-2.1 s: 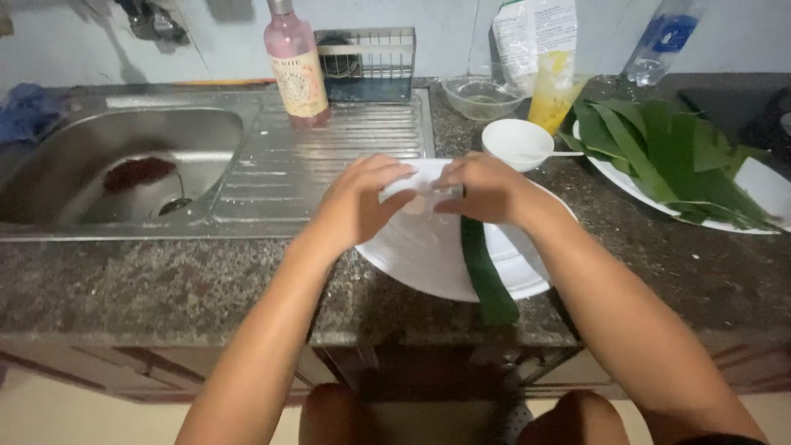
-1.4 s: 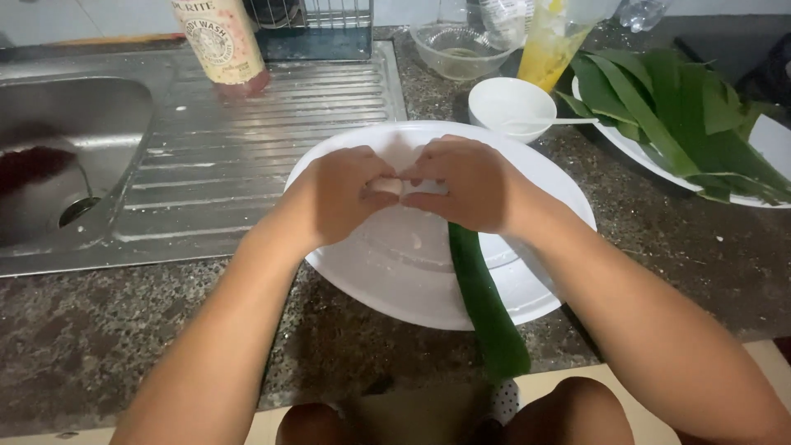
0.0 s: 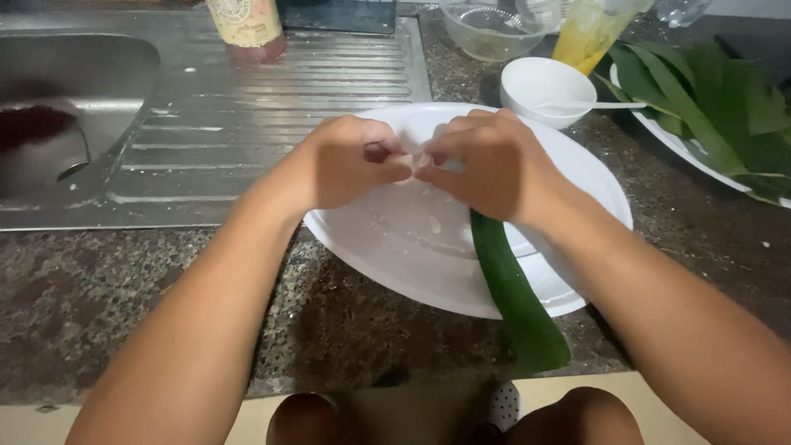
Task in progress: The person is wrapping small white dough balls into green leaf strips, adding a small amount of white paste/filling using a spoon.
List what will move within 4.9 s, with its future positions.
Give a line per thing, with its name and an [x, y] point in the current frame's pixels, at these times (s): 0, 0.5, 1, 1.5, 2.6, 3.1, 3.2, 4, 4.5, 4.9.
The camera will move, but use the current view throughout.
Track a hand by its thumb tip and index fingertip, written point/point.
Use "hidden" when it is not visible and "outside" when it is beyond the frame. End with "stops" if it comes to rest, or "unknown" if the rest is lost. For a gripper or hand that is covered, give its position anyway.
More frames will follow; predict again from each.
green leaf strip: [513, 292] [513, 292] [513, 292] [572, 190] [546, 122] [487, 105] [478, 106] [472, 105] [468, 99] [477, 95]
small white dough ball: [423, 161] [492, 158] [539, 105] [563, 76] [517, 80] [479, 110] [472, 118] [472, 130] stops
left hand: [417, 173]/[404, 167] [420, 188]/[421, 169] [479, 161]/[452, 161] [495, 92]/[479, 89] [494, 113]/[511, 108] [470, 92]/[474, 89] [458, 96]/[465, 94] [459, 105]/[466, 107] [452, 97]/[439, 95] [450, 105]/[455, 113]
right hand: [420, 173]/[424, 165] [496, 169]/[463, 159] [541, 113]/[523, 88] [566, 88]/[550, 60] [518, 97]/[513, 49] [481, 123]/[472, 107] [475, 126]/[462, 115] [481, 141]/[470, 131] [485, 146]/[470, 137] [482, 146]/[473, 142]

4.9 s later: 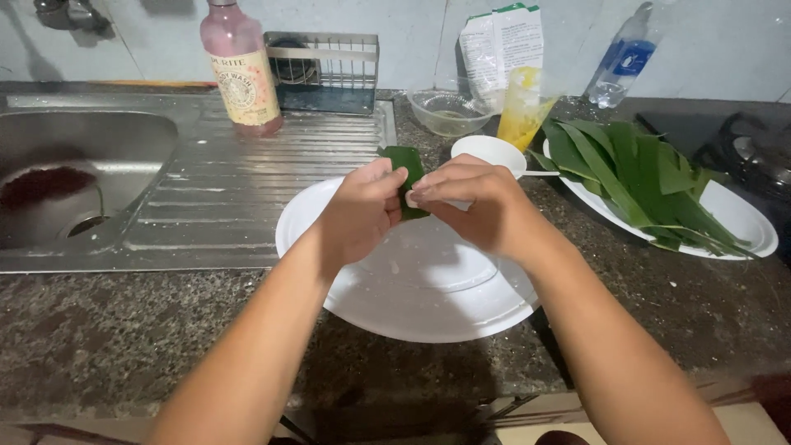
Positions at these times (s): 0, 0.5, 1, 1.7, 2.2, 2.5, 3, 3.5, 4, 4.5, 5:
green leaf strip: [407, 173] [417, 160] [407, 159] [386, 149] [382, 151] [385, 153] [385, 149] [366, 142] stops
small white dough ball: [412, 198] [423, 192] [415, 186] [395, 171] [393, 173] [400, 177] [401, 175] [382, 167] [382, 163] [385, 159] [380, 157]
white plastic spoon: [534, 173] [534, 173] [534, 173] [515, 154] [535, 134] [536, 130] [535, 138] [530, 133] [523, 119] [522, 131] [545, 129]
left hand: [402, 175]/[408, 180] [420, 174]/[428, 167] [418, 175]/[426, 172] [389, 153]/[401, 154] [389, 155]/[401, 153] [400, 164]/[405, 156] [403, 163]/[407, 153] [382, 150]/[391, 139] [386, 161]/[388, 143] [383, 142]/[371, 146] [379, 144]/[359, 149]
right hand: [416, 207]/[408, 205] [433, 196]/[427, 192] [590, 101]/[582, 93] [530, 148]/[529, 147] [553, 137]/[546, 125] [561, 130]/[552, 120] [563, 139]/[557, 128] [557, 139]/[550, 127] [561, 136]/[553, 122] [577, 131]/[572, 118] [581, 133]/[578, 122]

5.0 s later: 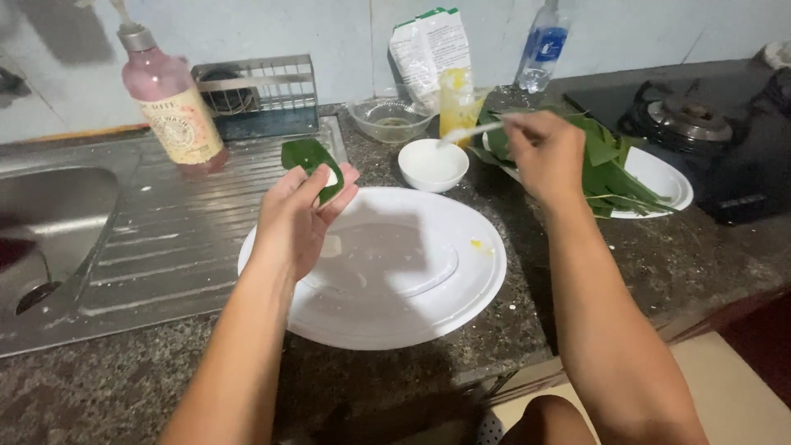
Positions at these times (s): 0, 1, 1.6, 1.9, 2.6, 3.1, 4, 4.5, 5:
white plastic spoon: [476, 130] [460, 83] [463, 87] [469, 85] [464, 84] [468, 80] [481, 66] [485, 64] [489, 66]
left hand: [325, 167]/[308, 172] [329, 172]/[339, 174] [328, 174]/[340, 175] [322, 174]/[337, 171] [317, 177]/[332, 169] [317, 176]/[328, 180] [329, 178]/[336, 173] [329, 176]/[339, 171] [328, 177]/[331, 173]
right hand: [511, 126]/[506, 116] [478, 69]/[471, 69] [481, 68]/[476, 65] [482, 67]/[481, 66] [477, 65]/[474, 72] [502, 46]/[496, 55] [522, 38]/[520, 47] [525, 41]/[518, 45] [534, 44]/[531, 56]

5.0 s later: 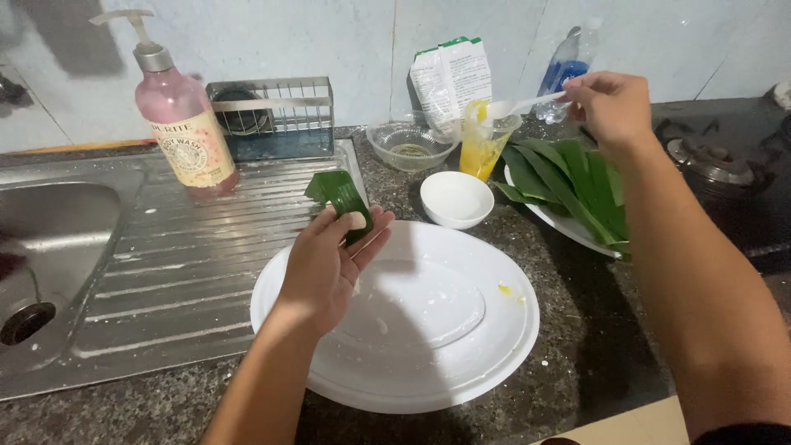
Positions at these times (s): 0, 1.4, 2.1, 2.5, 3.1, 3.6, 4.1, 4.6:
green leaf strip: [340, 197] [365, 199] [372, 205] [372, 207] [367, 204] [367, 204] [370, 208] [375, 205]
small white dough ball: [356, 221] [379, 221] [386, 227] stops
white plastic spoon: [522, 104] [493, 114] [439, 194] [436, 191] [430, 205] [433, 218] [442, 214] [440, 220]
left hand: [352, 217]/[356, 212] [354, 207]/[387, 206] [364, 209]/[391, 209] [361, 209]/[392, 208] [368, 223]/[390, 203] [366, 221]/[386, 213] [366, 222]/[388, 210] [373, 223]/[389, 206]
right hand: [567, 83]/[563, 95] [544, 119]/[535, 117] [494, 175]/[486, 173] [501, 177]/[495, 172] [504, 207]/[499, 197] [500, 236]/[497, 227] [512, 233]/[507, 234] [509, 241]/[505, 244]

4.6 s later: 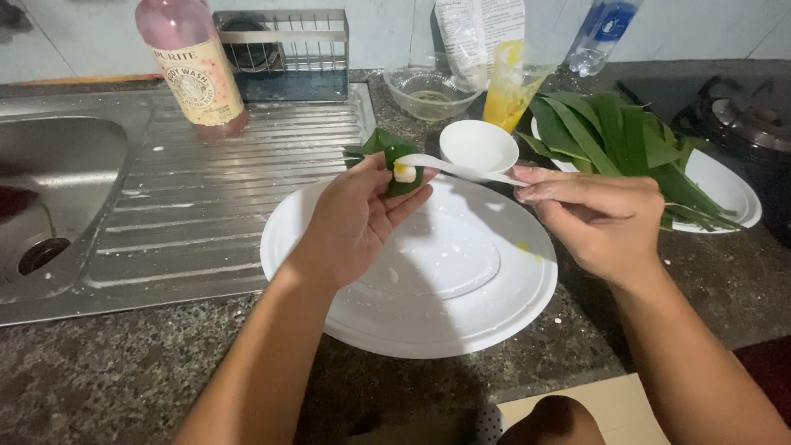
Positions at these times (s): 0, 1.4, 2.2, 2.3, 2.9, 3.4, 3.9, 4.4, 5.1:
green leaf strip: [391, 151] [387, 151] [394, 156] [395, 156] [397, 158] [411, 162] [412, 165] [421, 163] [429, 157]
small white dough ball: [404, 173] [394, 165] [398, 168] [401, 168] [405, 168] [416, 169] [424, 186] [432, 191] hidden
white plastic spoon: [460, 169] [571, 108] [572, 281] [574, 281] hidden hidden hidden hidden hidden
left hand: [387, 170]/[405, 153] [376, 161]/[403, 145] [384, 167]/[411, 151] [383, 167]/[411, 155] [393, 163]/[415, 151] [403, 159]/[420, 152] [399, 158]/[424, 144] [410, 171]/[433, 149] [444, 183]/[444, 156]
right hand: [533, 195]/[529, 198] [635, 132]/[639, 118] [641, 325]/[627, 309] [637, 326]/[623, 308] [433, 190]/[429, 190] [438, 184]/[435, 188] [444, 203]/[443, 202] [451, 200]/[450, 194] [458, 180]/[460, 174]

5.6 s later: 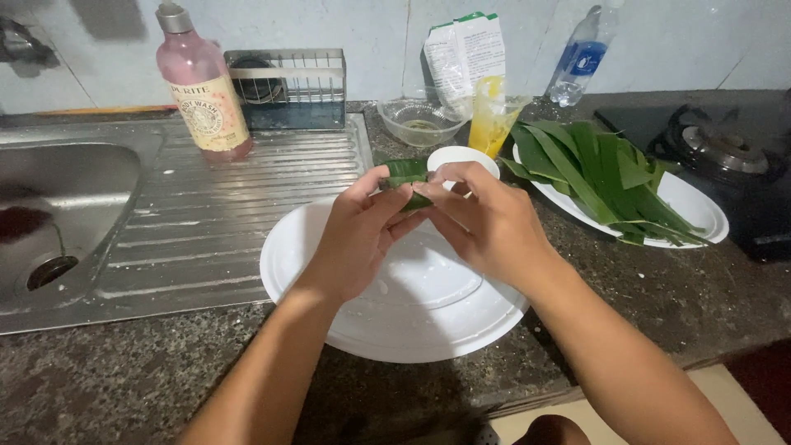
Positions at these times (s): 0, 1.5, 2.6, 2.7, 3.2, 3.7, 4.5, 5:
green leaf strip: [407, 179] [406, 184] [403, 176] [403, 174] [389, 117] [424, 100] [428, 94] [429, 92]
left hand: [406, 189]/[412, 174] [397, 188]/[404, 193] [403, 181]/[425, 188] [403, 183]/[423, 191] [391, 178]/[415, 189] [388, 170]/[419, 173] [399, 176]/[429, 180] [397, 180]/[422, 194]
right hand: [431, 208]/[434, 184] [422, 202]/[423, 193] [421, 194]/[422, 183] [424, 190]/[422, 183] [424, 193]/[422, 183] [423, 190]/[421, 184] [421, 182]/[418, 175] [421, 188]/[425, 177]

